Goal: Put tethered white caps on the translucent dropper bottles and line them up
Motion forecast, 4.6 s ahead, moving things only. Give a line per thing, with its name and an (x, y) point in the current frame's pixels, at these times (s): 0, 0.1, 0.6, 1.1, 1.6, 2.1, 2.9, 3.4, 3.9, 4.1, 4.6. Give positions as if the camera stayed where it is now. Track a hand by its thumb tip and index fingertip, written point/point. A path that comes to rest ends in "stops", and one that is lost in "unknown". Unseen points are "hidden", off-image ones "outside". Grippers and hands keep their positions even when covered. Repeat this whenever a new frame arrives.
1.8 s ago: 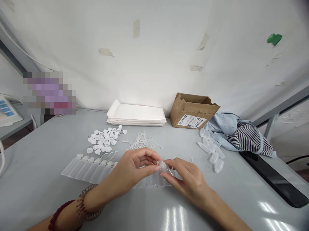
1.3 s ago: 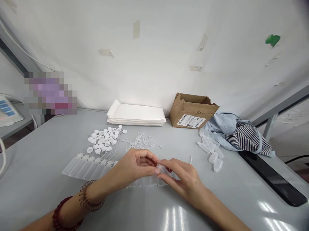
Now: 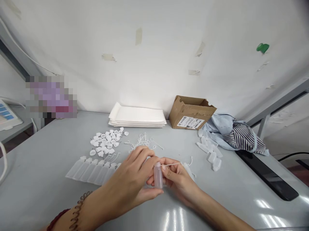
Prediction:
translucent dropper bottle: (158, 176) (157, 178) (134, 187) (110, 214) (104, 215) (105, 218) (106, 216) (105, 211) stops
white cap tether with ring: (169, 165) (170, 167) (149, 182) (131, 202) (123, 198) (118, 202) (121, 198) (118, 195) (118, 197) (126, 196) (126, 196)
left hand: (157, 184)/(163, 166) (153, 183)/(163, 167) (129, 194)/(143, 176) (105, 221)/(124, 197) (100, 223)/(118, 197) (98, 230)/(117, 206) (99, 229)/(120, 200) (100, 219)/(118, 198) (109, 212)/(120, 177) (120, 155)/(123, 152) (127, 143)/(127, 148)
right hand: (161, 165)/(153, 169) (162, 168)/(151, 170) (143, 220)/(147, 167) (126, 220)/(128, 186) (134, 207)/(122, 211) (128, 210)/(119, 205) (127, 206)/(122, 206) (124, 205)/(123, 207) (129, 201)/(125, 203) (146, 179)/(138, 181) (202, 132)/(201, 134)

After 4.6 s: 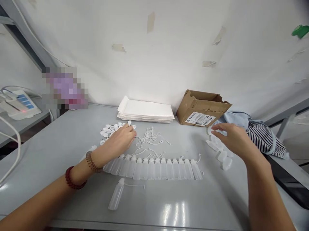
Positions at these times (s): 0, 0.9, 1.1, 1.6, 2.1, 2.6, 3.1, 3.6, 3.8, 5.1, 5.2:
translucent dropper bottle: hidden hidden hidden (159, 152) (157, 159) (157, 160) (158, 156) (158, 159) (158, 158) (157, 163) (157, 163)
white cap tether with ring: hidden (140, 127) (140, 128) (160, 144) (165, 152) (165, 153) (164, 150) (158, 147) (156, 147) (166, 153) (166, 154)
left hand: (135, 136)/(134, 142) (139, 136)/(132, 140) (141, 136)/(133, 139) (156, 156)/(153, 149) (156, 162)/(156, 159) (159, 162)/(158, 158) (153, 152)/(156, 154) (152, 154)/(155, 153) (153, 154)/(154, 157) (156, 162)/(164, 156) (157, 162)/(164, 154)
right hand: (213, 130)/(212, 132) (212, 146)/(211, 145) (207, 139)/(207, 138) (160, 159)/(157, 154) (162, 165)/(157, 161) (164, 168)/(156, 162) (166, 165)/(158, 161) (164, 166)/(157, 163) (162, 167)/(157, 163) (155, 170)/(156, 156) (155, 170)/(155, 159)

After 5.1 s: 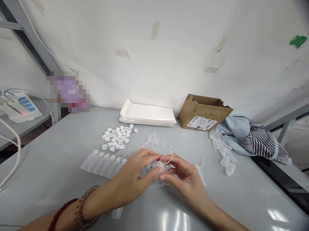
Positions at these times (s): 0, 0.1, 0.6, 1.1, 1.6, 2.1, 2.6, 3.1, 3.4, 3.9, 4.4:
translucent dropper bottle: (162, 169) (161, 169) (162, 168) (162, 174) (146, 197) (130, 210) (129, 209) (127, 210) (126, 211) (125, 211) (126, 208)
white cap tether with ring: (170, 158) (171, 159) (171, 155) (171, 158) (159, 183) (142, 194) (141, 195) (138, 197) (138, 197) (138, 195) (143, 195)
left hand: (161, 167)/(169, 161) (162, 168)/(168, 159) (163, 176)/(167, 160) (163, 179)/(168, 163) (136, 205)/(152, 182) (116, 218)/(137, 196) (117, 213)/(137, 194) (117, 214)/(140, 190) (117, 215)/(141, 190) (118, 216)/(139, 191) (138, 156)/(143, 156)
right hand: (160, 176)/(161, 162) (160, 176)/(160, 164) (162, 167)/(162, 161) (161, 167)/(163, 164) (159, 173)/(162, 169) (154, 192)/(144, 197) (149, 192)/(147, 200) (145, 194)/(143, 198) (145, 193)/(144, 197) (145, 192)/(144, 196) (188, 144)/(185, 145)

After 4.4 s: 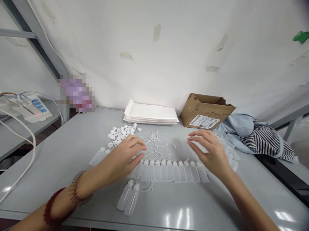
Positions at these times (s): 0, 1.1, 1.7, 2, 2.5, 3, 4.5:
translucent dropper bottle: hidden hidden (223, 147) (217, 143) (178, 154) (173, 157) (172, 158)
white cap tether with ring: hidden hidden (157, 134) (157, 135) (166, 147) (166, 154) (164, 156)
left hand: (142, 153)/(147, 153) (160, 139)/(160, 134) (158, 134)/(158, 136) (155, 135)/(154, 138) (161, 148)/(163, 150) (165, 155)/(166, 160) (163, 156)/(166, 157)
right hand: (191, 142)/(188, 143) (230, 152)/(231, 154) (222, 154)/(225, 154) (217, 149)/(217, 146) (179, 157)/(178, 151) (176, 161)/(171, 151) (174, 163)/(171, 155)

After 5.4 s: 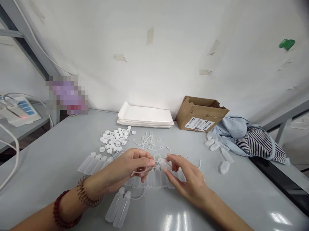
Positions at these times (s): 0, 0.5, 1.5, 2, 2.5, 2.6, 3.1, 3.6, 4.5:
translucent dropper bottle: (165, 165) (163, 164) (162, 172) (148, 194) (133, 217) (132, 218) (127, 215) (128, 211) (131, 209)
white cap tether with ring: (146, 169) (147, 176) (176, 162) (160, 182) (149, 201) (144, 201) (140, 198) (140, 195) (147, 195)
left hand: (157, 161)/(147, 171) (160, 166)/(146, 177) (163, 182)/(168, 159) (143, 206)/(155, 181) outside/(141, 205) (124, 230)/(140, 203) (126, 222)/(136, 199) (124, 223)/(135, 195) (134, 220)/(139, 185)
right hand: (168, 170)/(166, 156) (170, 170)/(161, 160) (167, 171)/(161, 163) (162, 181)/(161, 174) (150, 210)/(146, 206) (151, 205)/(147, 210) (151, 199)/(145, 205) (149, 199)/(144, 203) (166, 175)/(159, 178)

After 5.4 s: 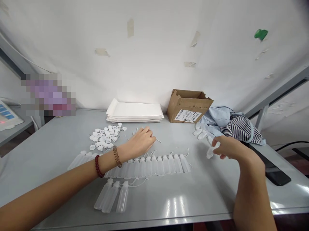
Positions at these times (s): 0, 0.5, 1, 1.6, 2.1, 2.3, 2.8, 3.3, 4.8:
translucent dropper bottle: (212, 151) (199, 133) (157, 151) (153, 153) (153, 154) (153, 155) (151, 155) (153, 155) (137, 190)
white cap tether with ring: hidden (142, 135) (139, 138) (146, 150) (147, 153) (147, 156) (146, 172) (146, 167) (146, 176)
left hand: (152, 141)/(150, 146) (141, 136)/(141, 140) (137, 142)/(140, 143) (145, 153)/(149, 147) (146, 155)/(151, 152) (147, 156)/(152, 153) (149, 156)/(154, 154) (148, 155)/(154, 161) (131, 195)/(141, 175)
right hand: (216, 151)/(213, 150) (203, 143)/(201, 140) (159, 152)/(156, 148) (155, 158)/(153, 151) (156, 158)/(153, 151) (156, 159)/(152, 152) (155, 160)/(149, 150) (156, 161)/(148, 148) (153, 175)/(148, 179)

